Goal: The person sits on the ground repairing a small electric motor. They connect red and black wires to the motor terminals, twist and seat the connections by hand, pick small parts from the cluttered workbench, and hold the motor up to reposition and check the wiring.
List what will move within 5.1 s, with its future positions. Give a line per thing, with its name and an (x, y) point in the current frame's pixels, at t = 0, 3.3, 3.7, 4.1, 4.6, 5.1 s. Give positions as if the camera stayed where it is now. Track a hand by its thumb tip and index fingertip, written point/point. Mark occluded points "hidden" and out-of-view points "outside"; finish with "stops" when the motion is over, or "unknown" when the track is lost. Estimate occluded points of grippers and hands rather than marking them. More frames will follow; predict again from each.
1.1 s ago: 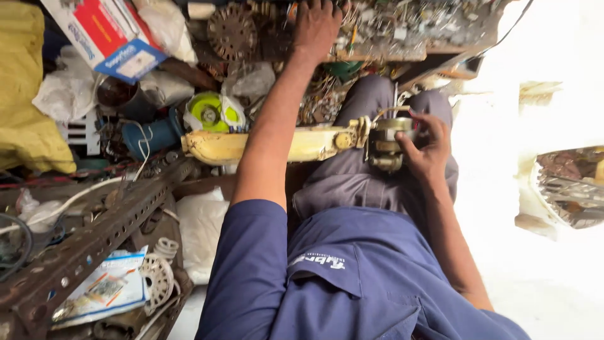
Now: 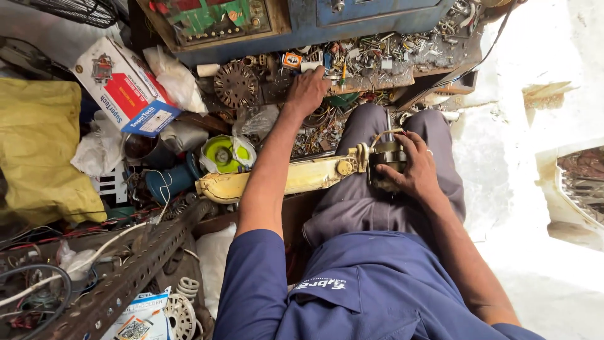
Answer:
electric fan motor with red and black wires and attached cream arm: (388, 165) (393, 161) (394, 154) (388, 146) (399, 152) (372, 180)
left hand: (323, 84)/(322, 88) (397, 193)/(412, 138) (394, 189)/(410, 133) (387, 184)/(392, 121) (406, 192)/(394, 118) (345, 266)/(358, 97)

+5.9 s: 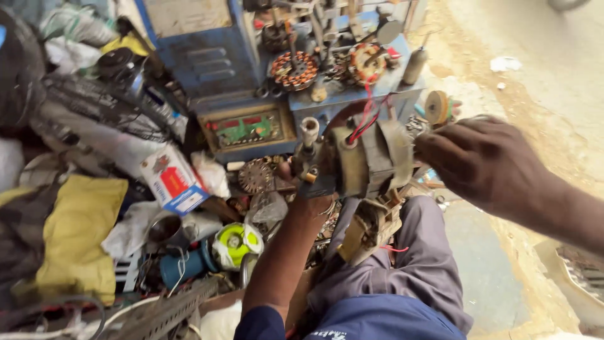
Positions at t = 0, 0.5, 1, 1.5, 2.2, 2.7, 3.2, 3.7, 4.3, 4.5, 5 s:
electric fan motor with red and black wires and attached cream arm: (363, 158) (377, 125) (379, 136) (365, 138) (373, 150) (349, 162) (351, 161) (361, 166) (369, 163) (367, 164) (355, 162)
left hand: (280, 173)/(347, 116) (358, 158)/(355, 96) (350, 165)/(348, 103) (330, 172)/(330, 104) (348, 196)/(343, 124) (295, 184)/(325, 130) (281, 180)/(328, 133) (323, 198)/(335, 134) (328, 195)/(339, 125) (327, 198)/(332, 124) (311, 194)/(309, 120)
right hand: (430, 158)/(419, 140) (446, 138)/(437, 128) (437, 143)/(433, 133) (433, 148)/(440, 141) (425, 120)/(392, 84) (391, 140)/(372, 119) (389, 144)/(374, 126) (401, 148)/(384, 124) (413, 141)/(395, 125) (411, 142)/(394, 128) (401, 137)/(387, 126)

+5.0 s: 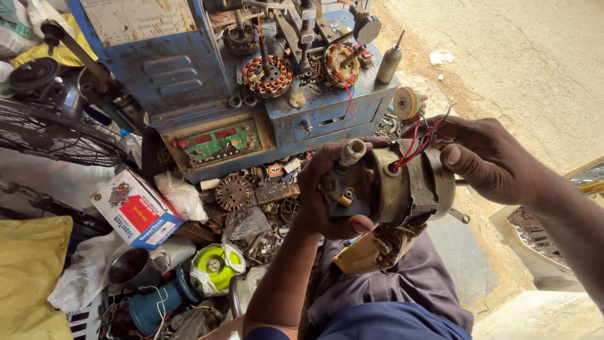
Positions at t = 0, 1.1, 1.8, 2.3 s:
left hand: (367, 231)/(347, 147) (373, 232)/(361, 148) (373, 231)/(362, 150) (370, 225)/(349, 144)
right hand: (450, 153)/(412, 136) (454, 153)/(415, 135) (448, 155)/(410, 135) (450, 142)/(407, 119)

